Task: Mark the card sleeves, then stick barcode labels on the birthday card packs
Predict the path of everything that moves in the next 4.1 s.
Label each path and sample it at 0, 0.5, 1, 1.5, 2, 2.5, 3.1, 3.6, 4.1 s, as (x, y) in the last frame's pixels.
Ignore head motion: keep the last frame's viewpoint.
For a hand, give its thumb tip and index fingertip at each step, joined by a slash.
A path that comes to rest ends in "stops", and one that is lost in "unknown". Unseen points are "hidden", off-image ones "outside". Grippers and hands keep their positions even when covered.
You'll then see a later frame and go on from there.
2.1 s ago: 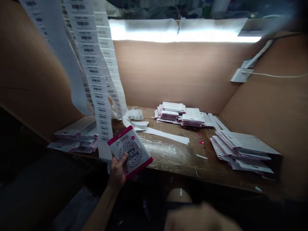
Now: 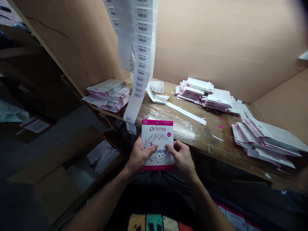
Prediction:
bundle of pink and white birthday card packs: (158, 145) (162, 149) (160, 146) (151, 143) (137, 141) (100, 105) (110, 99) (142, 110) (155, 110)
white paper band: (163, 145) (167, 145) (156, 144) (152, 142) (138, 139) (99, 104) (109, 98) (142, 108) (155, 108)
long barcode label strip: (141, 64) (141, 64) (141, 64) (141, 64) (141, 64) (141, 45) (132, 37) (140, 46) (150, 42)
left hand: (158, 145)/(153, 135) (158, 151)/(161, 152) (146, 140)/(153, 141) (147, 142)/(149, 140) (136, 142)/(138, 137) (101, 107)/(96, 104) (109, 101)/(104, 97) (141, 110)/(139, 107) (154, 109)/(150, 107)
right hand: (167, 145)/(169, 148) (170, 145)/(164, 141) (168, 144)/(167, 144) (159, 140)/(158, 139) (144, 137)/(145, 137) (125, 127)/(128, 128) (119, 127)/(119, 128) (148, 137)/(152, 137) (162, 137)/(160, 134)

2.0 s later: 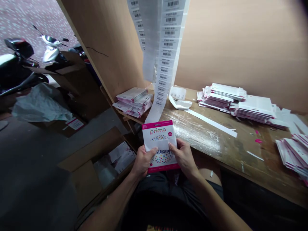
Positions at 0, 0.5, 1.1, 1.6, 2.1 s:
bundle of pink and white birthday card packs: (160, 146) (129, 110) (137, 105) (166, 116) (179, 117)
white paper band: (160, 145) (129, 110) (137, 104) (166, 114) (179, 115)
long barcode label strip: (166, 64) (168, 56) (159, 50) (170, 59) (179, 55)
left hand: (159, 148)/(160, 143) (130, 113)/(126, 110) (136, 107)/(132, 103) (166, 117)/(162, 114) (179, 116)/(174, 114)
right hand: (168, 144)/(168, 144) (147, 132)/(149, 133) (141, 130)/(140, 132) (171, 144)/(174, 144) (186, 145)/(185, 143)

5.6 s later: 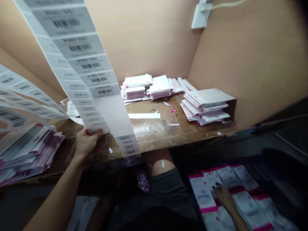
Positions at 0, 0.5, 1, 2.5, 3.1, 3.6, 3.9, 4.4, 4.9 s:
bundle of pink and white birthday card packs: (205, 191) (200, 196) stops
bundle of pink and white birthday card packs: (210, 98) (210, 98) (208, 97) (154, 125) (161, 130) (134, 141) (135, 173) (135, 186) (148, 173)
white paper band: (204, 189) (204, 196) (204, 196) hidden hidden hidden hidden hidden hidden
white paper band: (143, 116) (143, 116) (143, 116) (143, 116) (143, 116) (143, 116) (144, 117) (177, 142) (181, 164)
long barcode label strip: (99, 80) (85, 60) (82, 70) stops
left hand: (102, 130)/(98, 126) (100, 140)/(96, 141) unknown
right hand: (213, 183)/(214, 184) (197, 126)/(195, 125) (199, 107)/(201, 92) (159, 123)/(160, 121) (165, 126)/(161, 127) unknown

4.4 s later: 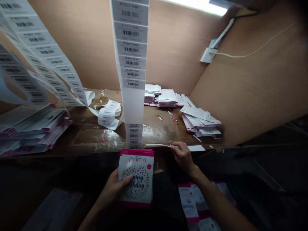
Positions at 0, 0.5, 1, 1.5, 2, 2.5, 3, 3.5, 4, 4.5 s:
bundle of pink and white birthday card packs: (136, 178) (148, 172) (155, 178) (160, 177) (151, 172) (147, 173) (129, 166) (126, 99) (134, 99) (118, 104)
white paper band: (176, 147) (177, 170) (170, 174) (163, 174) (154, 166) (145, 172) (132, 165) (127, 99) (134, 96) (121, 104)
long barcode label strip: (133, 74) (133, 74) (133, 74) (133, 74) (133, 74) (133, 74) (133, 74) (132, 45) (133, 39) (116, 76)
small barcode sticker: hidden hidden hidden hidden hidden hidden hidden hidden (143, 136) (160, 130)
left hand: (134, 174)/(133, 167) (146, 167)/(144, 159) (156, 172)/(152, 163) (158, 171)/(153, 161) unknown
right hand: (173, 148)/(169, 148) (184, 165)/(192, 172) (181, 167)/(185, 169) (167, 168)/(165, 165) (161, 164)/(159, 159) (155, 166)/(154, 160) (147, 151)/(146, 147) (138, 135)/(140, 134) (147, 135)/(145, 133) (167, 132)/(169, 132)

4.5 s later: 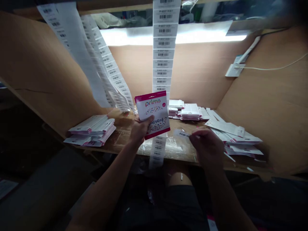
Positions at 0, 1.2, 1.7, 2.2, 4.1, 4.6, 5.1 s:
bundle of pink and white birthday card packs: (153, 115) outside outside stops
bundle of pink and white birthday card packs: hidden (232, 129) (232, 129) (231, 129) (178, 129) (179, 129) (171, 149)
white paper band: (154, 115) (235, 218) (233, 217) (233, 217) hidden hidden hidden
white paper band: hidden hidden hidden hidden (213, 111) (197, 104) (174, 133)
bunch of white paper strips: hidden (217, 113) (217, 113) (217, 113) (213, 112) (195, 102) (182, 134)
left hand: (157, 117)/(152, 114) (199, 165)/(197, 166) (202, 167)/(201, 168) (192, 167)/(193, 168) (177, 132)/(173, 133) (178, 135)/(175, 133) (170, 156)/(169, 151)
right hand: (188, 136)/(191, 137) (244, 223)/(251, 230) (234, 142)/(231, 124) (240, 138)/(231, 135) (209, 115)/(213, 117) (197, 107)/(196, 107) (219, 194)/(208, 183)

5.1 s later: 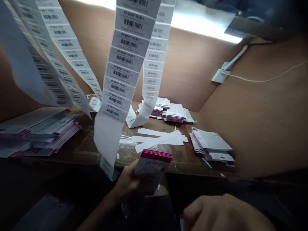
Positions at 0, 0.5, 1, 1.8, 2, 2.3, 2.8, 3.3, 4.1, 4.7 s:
bundle of pink and white birthday card packs: (152, 171) (111, 176) (125, 174) (141, 185) (149, 191) (160, 200) (162, 215) (153, 215) (106, 180) (131, 146)
white paper band: (158, 141) (156, 152) (159, 146) (156, 165) (158, 174) (163, 183) (132, 186) (151, 195) (113, 165) (137, 135)
long barcode label strip: (116, 99) (116, 99) (116, 99) (116, 99) (116, 99) (116, 99) (116, 99) (116, 99) (116, 99) (144, 86)
left hand: (149, 174)/(150, 165) (113, 171)/(112, 164) (128, 165)/(126, 158) (146, 169)/(143, 160) (153, 176)/(150, 164) (159, 182)/(156, 168) unknown
right hand: outside (149, 173)/(147, 161) (161, 149)/(160, 147) (155, 162)/(167, 155) (164, 171)/(168, 167) (170, 180)/(170, 172) (173, 189)/(170, 179) (162, 192)/(165, 185) (142, 172)/(147, 163) (140, 172)/(141, 168)

